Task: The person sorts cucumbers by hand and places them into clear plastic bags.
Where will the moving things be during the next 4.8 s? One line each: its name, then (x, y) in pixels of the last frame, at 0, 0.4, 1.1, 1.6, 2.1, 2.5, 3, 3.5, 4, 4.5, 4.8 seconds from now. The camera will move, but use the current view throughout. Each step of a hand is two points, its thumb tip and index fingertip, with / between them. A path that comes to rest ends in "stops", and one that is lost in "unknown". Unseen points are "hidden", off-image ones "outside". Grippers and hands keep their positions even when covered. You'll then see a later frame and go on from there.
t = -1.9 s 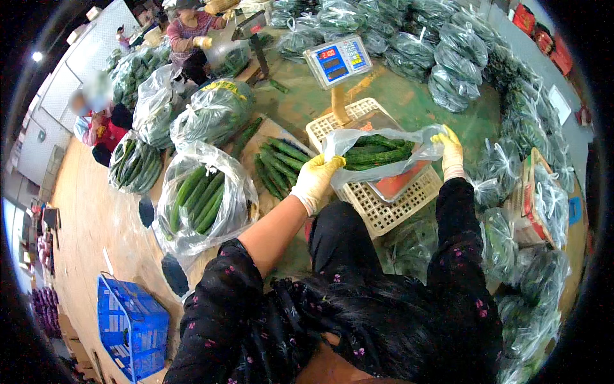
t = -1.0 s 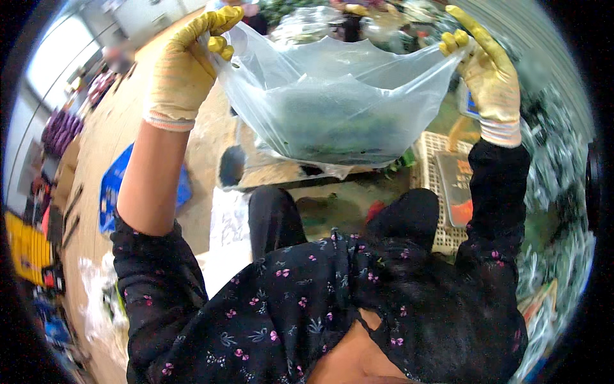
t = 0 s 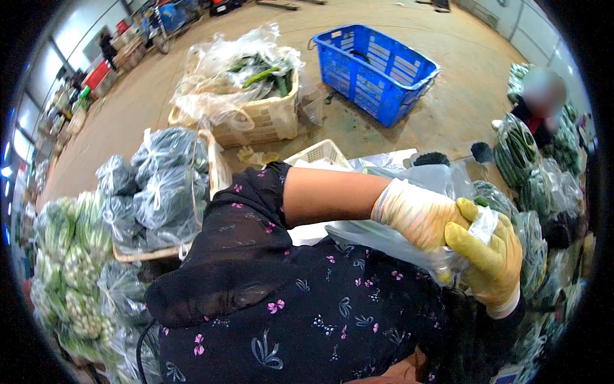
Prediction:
small clear bag filled with cucumbers: (413, 216) (382, 201) (391, 213) (352, 196) (372, 210) (368, 203) (374, 207) (358, 194) (363, 196) (288, 135) (265, 156)
left hand: (441, 276)/(463, 263) (429, 215)/(443, 200) (387, 175)/(392, 188) (421, 230)/(441, 226) (416, 172)/(421, 162) (398, 157)/(405, 150) (389, 166)/(393, 160) (400, 230)/(409, 217) (383, 170)/(387, 166) (287, 123)/(289, 123) (268, 165)/(265, 165)
right hand: (464, 252)/(454, 236) (467, 239)/(470, 217) (455, 242)/(461, 243) (435, 213)/(439, 184) (427, 222)/(415, 219) (408, 243)/(401, 244) (412, 245)/(411, 239) (415, 228)/(412, 229) (443, 210)/(441, 190) (480, 237)/(475, 230) (463, 256)/(457, 253)

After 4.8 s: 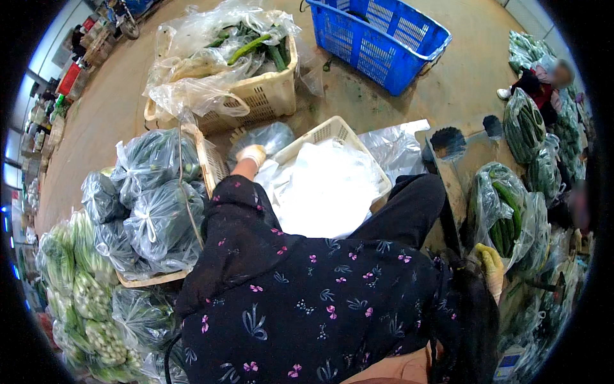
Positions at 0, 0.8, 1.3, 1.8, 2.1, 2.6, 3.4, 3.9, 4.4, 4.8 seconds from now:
crumpled empty clear plastic bag: hidden (344, 173) (346, 169) (368, 110) (359, 90) (383, 105) (322, 111) (324, 122) stops
stack of white plastic bags: (321, 189) (321, 189) (321, 189) (321, 189) (321, 189) (321, 189) (321, 189) (330, 192) (334, 186) (337, 184)
left hand: (267, 150)/(264, 151) (356, 176)/(345, 182) (343, 154)/(346, 167) (360, 123)/(352, 128) (352, 107)/(352, 108) (374, 107)/(378, 103) (320, 146)/(314, 152) (343, 237)/(331, 207) (309, 169)/(312, 158) (346, 213)/(344, 195)
right hand: (486, 253)/(480, 248) (468, 266)/(462, 262) (449, 295)/(445, 291) (448, 302)/(445, 298) (464, 298)/(459, 292) (485, 286)/(480, 278) (478, 279)/(472, 274) (474, 272)/(466, 267) (473, 259)/(466, 255) (473, 264)/(466, 259)

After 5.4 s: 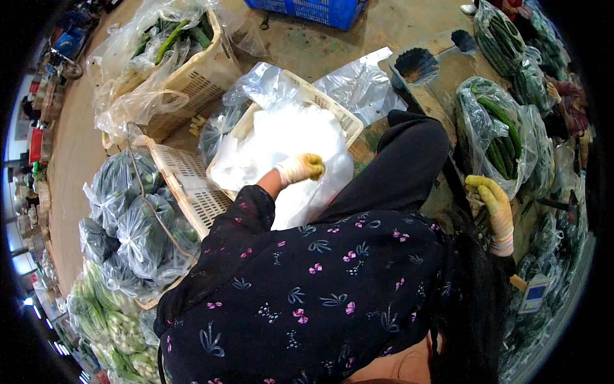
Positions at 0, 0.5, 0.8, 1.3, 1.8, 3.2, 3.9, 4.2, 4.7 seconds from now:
clear plastic bag with handles: (312, 173) (291, 114) (319, 126) (380, 124) (384, 141) (529, 219) (514, 238) (489, 207) (506, 200)
left hand: (324, 170)/(324, 174) (309, 59)/(310, 59) (368, 76)/(369, 72) (291, 196)/(287, 185) (269, 198)/(263, 195) (460, 180)/(474, 121) (502, 206)/(497, 207) (516, 220)/(520, 216) (522, 191)/(522, 179)
right hand: (482, 188)/(472, 181) (444, 134)/(434, 125) (360, 116)/(363, 96) (381, 128)/(391, 131) (390, 165)/(405, 162) (561, 288)/(554, 294) (533, 291)/(539, 274) (457, 216)/(456, 200) (484, 226)/(495, 197)

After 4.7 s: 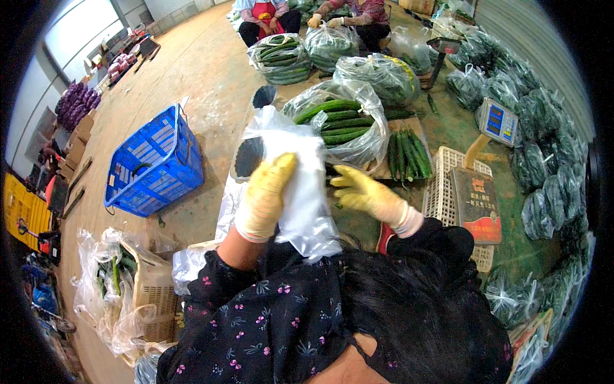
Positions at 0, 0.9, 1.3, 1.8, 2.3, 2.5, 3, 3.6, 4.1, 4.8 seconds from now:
clear plastic bag with handles: (297, 182) (330, 188) (351, 199) (345, 201) (335, 215) (332, 213) (330, 210) (344, 210) (334, 211) (332, 199)
left hand: (290, 166)/(295, 155) (220, 182)/(248, 172) (268, 235)/(258, 215) (248, 156)/(249, 143) (265, 173)/(280, 179) (268, 172)/(287, 175) (264, 178)/(276, 155) (286, 179)/(301, 187) (315, 171)/(328, 176) (318, 175)/(326, 183)
right hand: (339, 200)/(335, 171) (400, 189)/(396, 177) (433, 157)/(431, 155) (412, 181)/(411, 182) (408, 185)/(410, 158) (339, 227)/(330, 213) (351, 237)/(347, 231) (372, 231)/(371, 222) (354, 188)/(350, 189) (291, 168)/(286, 167)

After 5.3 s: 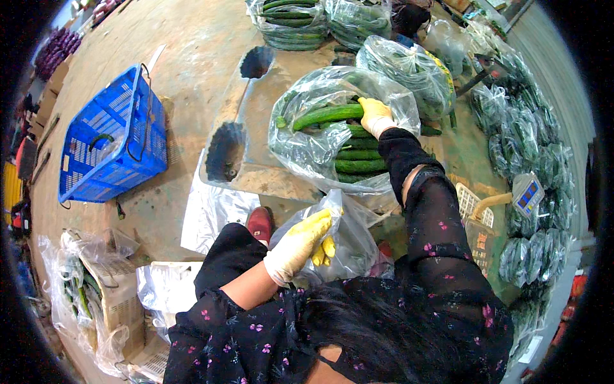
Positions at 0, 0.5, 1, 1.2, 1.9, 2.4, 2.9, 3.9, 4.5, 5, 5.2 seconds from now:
clear plastic bag with handles: (336, 245) (350, 256) (352, 272) (342, 271) (342, 266) (331, 268) (345, 262) (338, 262) (356, 251) (362, 256) (363, 260)
long cucumber with a stem: (334, 113) (426, 65) (426, 190) (423, 199) (418, 201) (400, 228) (336, 233) hidden (351, 253) stops
curved dark green cucumber: (359, 130) (359, 130) (359, 130) (359, 130) (359, 130) (359, 130) (359, 130) (359, 130) (346, 129) (397, 123) (443, 177)
large open clear sack of cucumbers: (341, 132) (341, 132) (341, 132) (341, 132) (341, 132) (341, 132) (341, 132) (354, 133) (344, 139) stops
left hand: (328, 220)/(340, 216) (323, 213)/(336, 208) (299, 210)/(324, 205) (296, 204)/(319, 198) (327, 216)/(334, 206) (260, 184)/(327, 192) (234, 187)/(310, 196) (344, 246)/(348, 245) (347, 237)/(356, 226) (336, 222)/(350, 210) (322, 217)/(337, 198)
right hand: (365, 113)/(361, 103) (429, 100)/(426, 89) (400, 209)/(397, 181) (403, 212)/(402, 185) (398, 211)/(397, 185) (363, 241)/(361, 214) (349, 243)/(353, 236) (283, 164)/(278, 149) (358, 138)/(355, 116) (399, 151)/(395, 136) (457, 172)/(437, 148)

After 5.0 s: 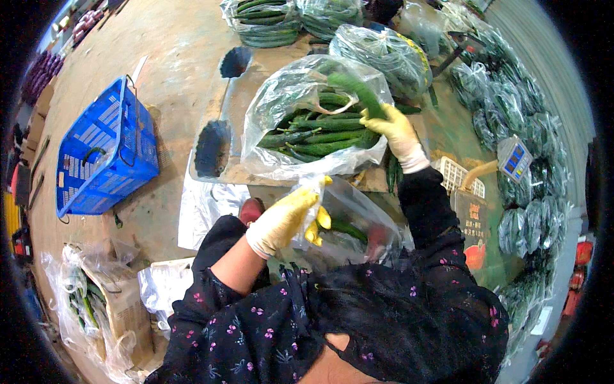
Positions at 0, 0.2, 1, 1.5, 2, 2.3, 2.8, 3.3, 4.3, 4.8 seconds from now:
clear plastic bag with handles: (345, 226) (347, 229) (335, 231) (341, 220) (353, 221) (344, 216) (346, 221) (347, 231) (335, 228) (329, 217)
curved dark green cucumber: (366, 98) (415, 141) (332, 238) (332, 238) (332, 238) (332, 238) (332, 238) hidden hidden hidden
slender green cucumber: (328, 124) (328, 124) (328, 124) (328, 124) (333, 121) (325, 119) (322, 132) (406, 168) (328, 239) (326, 227)
left hand: (314, 194)/(329, 183) (300, 188)/(315, 172) (290, 205)/(310, 182) (305, 208)/(320, 183) (313, 203)/(325, 179) (307, 202)/(320, 178) (307, 200)/(320, 178) (304, 186)/(317, 171) (272, 168)/(306, 165) (277, 179)/(312, 172)
right hand: (372, 124)/(368, 112) (429, 135)/(408, 116) (385, 234)/(381, 226) (363, 182)/(365, 153) (355, 133)/(353, 120) (345, 134)/(346, 122) (338, 142)/(341, 126) (432, 138)/(412, 109) (341, 242)/(335, 222) (339, 149)/(330, 129)

